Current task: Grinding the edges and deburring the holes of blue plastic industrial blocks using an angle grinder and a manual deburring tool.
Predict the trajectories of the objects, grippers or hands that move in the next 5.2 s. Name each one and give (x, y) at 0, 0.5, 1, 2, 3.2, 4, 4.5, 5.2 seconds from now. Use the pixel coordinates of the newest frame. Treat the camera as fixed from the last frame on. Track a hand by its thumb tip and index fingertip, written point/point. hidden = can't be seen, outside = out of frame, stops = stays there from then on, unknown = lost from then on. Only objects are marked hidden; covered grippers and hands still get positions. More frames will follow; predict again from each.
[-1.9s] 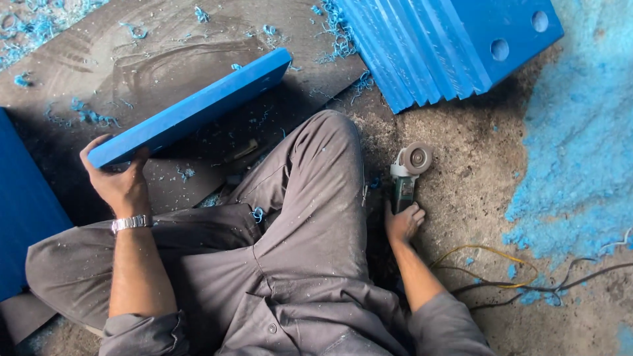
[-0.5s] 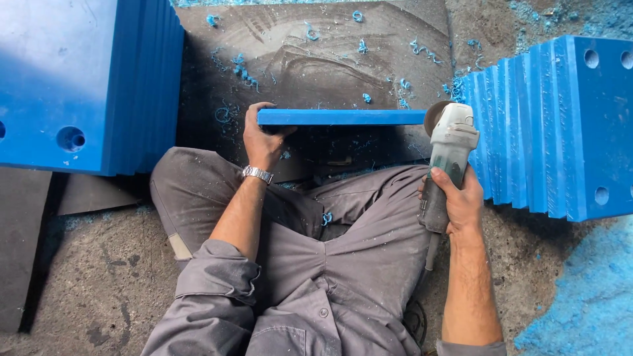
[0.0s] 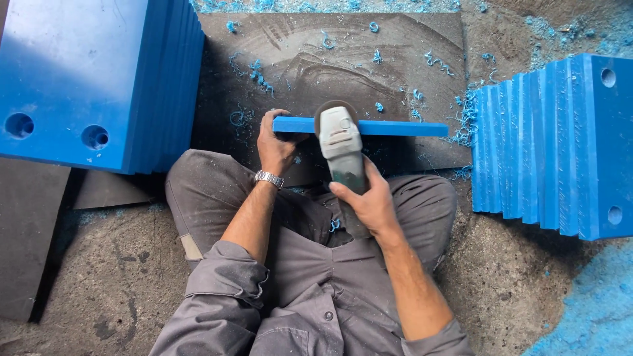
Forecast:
blue plastic block with four holes: (362, 128) (363, 128) (372, 128) (371, 130) (379, 137) (361, 117) (364, 133) (361, 133)
angle grinder: (345, 163) (479, 178) (415, 174) (456, 177) (485, 185) (470, 239) (465, 215) (463, 204)
left hand: (308, 134)/(286, 114) (312, 136)/(290, 115) (307, 138)/(299, 116) (307, 140)/(304, 119) (305, 148)/(307, 124) (392, 118)/(404, 100) (338, 142)/(307, 105) (318, 149)/(325, 134)
right hand: (332, 185)/(353, 153) (467, 180)/(473, 174) (400, 188)/(410, 175) (443, 187)/(449, 176) (475, 189)/(477, 179) (461, 250)/(456, 229) (445, 232)/(451, 207) (440, 222)/(449, 197)

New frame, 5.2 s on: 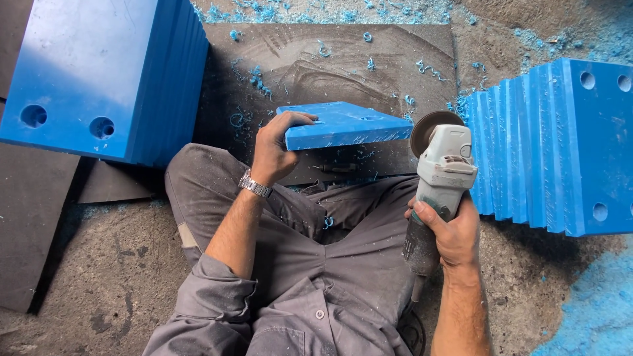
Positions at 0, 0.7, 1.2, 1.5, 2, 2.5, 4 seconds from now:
blue plastic block with four holes: (344, 125) (343, 124) (339, 121) (335, 120) (332, 120) (334, 118) (351, 130)
angle grinder: (439, 190) (435, 188) (385, 194) (388, 193) (393, 196) (365, 198) (501, 235)
right hand: (417, 206)/(428, 185) (407, 204)/(417, 188) (358, 218)/(381, 183) (366, 212)/(385, 189) (366, 217)/(387, 195) (340, 227)/(362, 190) (499, 235)/(486, 218)

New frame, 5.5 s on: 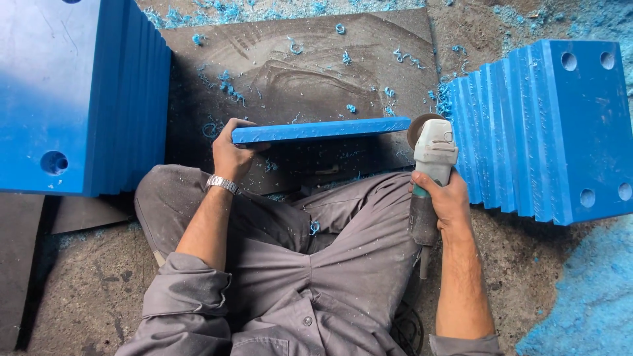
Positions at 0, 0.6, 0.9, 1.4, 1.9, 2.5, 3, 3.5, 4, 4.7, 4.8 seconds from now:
blue plastic block with four holes: (321, 131) (322, 136) (323, 135) (323, 131) (338, 131) (342, 131) (343, 129) (345, 130) (338, 137) (348, 139) (346, 138)
angle grinder: (431, 173) (424, 171) (362, 169) (441, 163) (397, 172) (326, 172) (318, 172) (292, 176) (392, 177) (326, 198) (299, 199)
left hand: (267, 145)/(251, 126) (263, 147)/(255, 131) (260, 147)/(254, 131) (265, 148)/(255, 132) (275, 147)/(269, 130) (267, 149)/(271, 130) (270, 150)/(272, 127) (273, 151)/(269, 127) (269, 152)/(272, 135) (274, 155)/(277, 133) (284, 151)/(276, 133)
right hand: (415, 174)/(427, 163) (408, 170)/(420, 162) (343, 177)/(365, 158) (427, 159)/(433, 154) (380, 172)/(389, 165) (307, 181)/(324, 162) (300, 181)/(317, 161) (273, 189)/(293, 165) (376, 176)/(384, 169) (311, 207)/(319, 190) (283, 205)/(293, 190)

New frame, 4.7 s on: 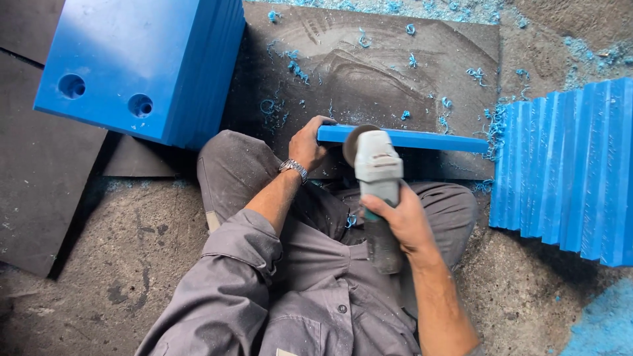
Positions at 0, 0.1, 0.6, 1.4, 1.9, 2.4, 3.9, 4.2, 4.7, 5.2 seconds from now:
blue plastic block with four holes: (402, 139) (400, 138) (397, 142) (417, 118) (383, 119) (381, 129) (380, 127) (377, 124) (374, 127) (383, 133)
angle grinder: (379, 193) (352, 188) (431, 192) (519, 254) (494, 250) (465, 233) (371, 231) (382, 226) (384, 228) (518, 246)
left hand: (324, 143)/(332, 121) (335, 141)/(331, 121) (320, 146)/(332, 126) (365, 119)/(360, 98) (399, 128)/(418, 106) (340, 141)/(340, 116) (357, 151)/(346, 125) (358, 154)/(347, 130) (358, 162)/(345, 132) (351, 156)/(348, 133)
right hand: (366, 198)/(371, 184) (339, 191)/(345, 179) (422, 182)/(418, 182) (516, 252)/(509, 236) (476, 257)/(471, 230) (440, 241)/(442, 222) (352, 259)/(369, 211) (365, 242)/(380, 211) (368, 247)/(379, 214) (513, 247)/(501, 232)

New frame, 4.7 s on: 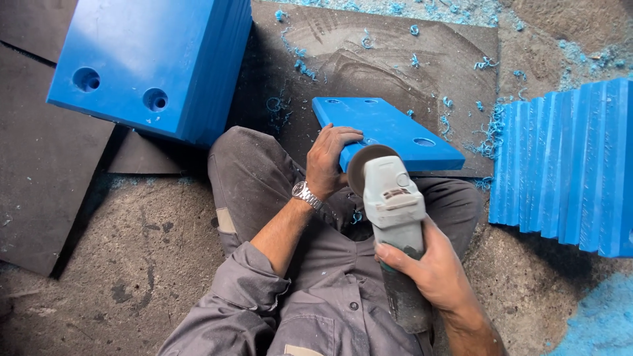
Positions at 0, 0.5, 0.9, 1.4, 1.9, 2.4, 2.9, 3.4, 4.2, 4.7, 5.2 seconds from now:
blue plastic block with four holes: (386, 133) (394, 139) (410, 131) (396, 97) (403, 104) (400, 99) (408, 149) (329, 135) (387, 137) (384, 131) (385, 126)
angle grinder: (398, 229) (522, 249) (502, 306) (487, 299) (499, 304) (504, 298) (480, 297) stops
manual deburring tool: (362, 172) (362, 172) (362, 172) (362, 172) (362, 172) (362, 172) (365, 175) (409, 160) (386, 166) (350, 144) (351, 159)
left hand: (368, 167)/(358, 137) (361, 161)/(361, 138) (370, 138)/(368, 106) (355, 83)/(350, 71) (361, 110)/(359, 84) (358, 124)/(339, 78) (357, 176)/(363, 158) (320, 153)/(294, 141) (330, 134)/(323, 118) (347, 168)/(325, 126) (346, 161)/(324, 125)
right hand: (381, 248)/(390, 217) (517, 251)/(504, 237) (497, 307)/(490, 291) (459, 296)/(497, 307) (463, 304)/(502, 308) (474, 296)/(501, 304) (383, 181)/(383, 167) (411, 158)/(407, 159) (382, 164)/(385, 156) (348, 145)/(349, 141) (348, 157)/(357, 157)

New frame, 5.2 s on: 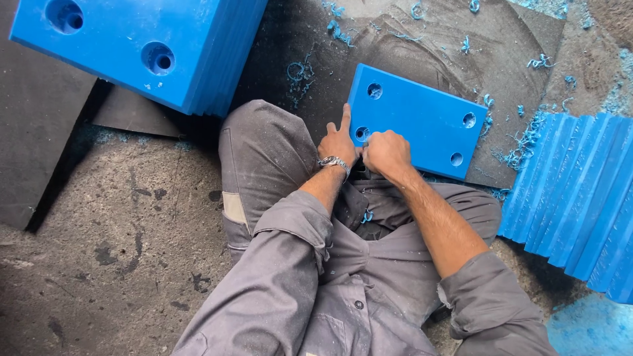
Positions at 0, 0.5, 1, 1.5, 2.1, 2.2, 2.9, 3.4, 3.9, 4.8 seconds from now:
blue plastic block with four holes: (415, 121) (416, 122) (413, 123) (412, 120) (410, 121) (411, 118) (400, 128) (368, 124) stops
manual deburring tool: (364, 144) (377, 128) (394, 103) (386, 93) (371, 82) (382, 77) (462, 148) (439, 160) (431, 147) (439, 151)
left hand: (361, 150)/(345, 103) (365, 155)/(345, 105) (366, 158)/(365, 106) (364, 160)/(363, 109) (364, 161)/(363, 109) (364, 161)/(362, 110) (361, 156)/(362, 139) (362, 170)/(382, 134) (362, 165)/(385, 135) (363, 160)/(386, 134)
right hand: (366, 148)/(375, 150) (375, 132)/(382, 131) (391, 107)/(394, 98) (385, 97)/(390, 91) (373, 84)/(377, 83) (379, 82)/(391, 78) (457, 151)/(459, 163) (434, 164)/(440, 151) (429, 153)/(432, 145) (437, 156)/(445, 154)

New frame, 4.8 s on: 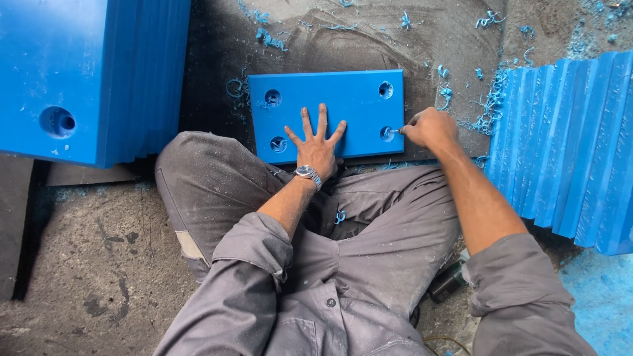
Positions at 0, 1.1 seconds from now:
manual deburring tool: (405, 128) (389, 103)
right hand: (403, 133)/(412, 128) (383, 105)/(392, 103)

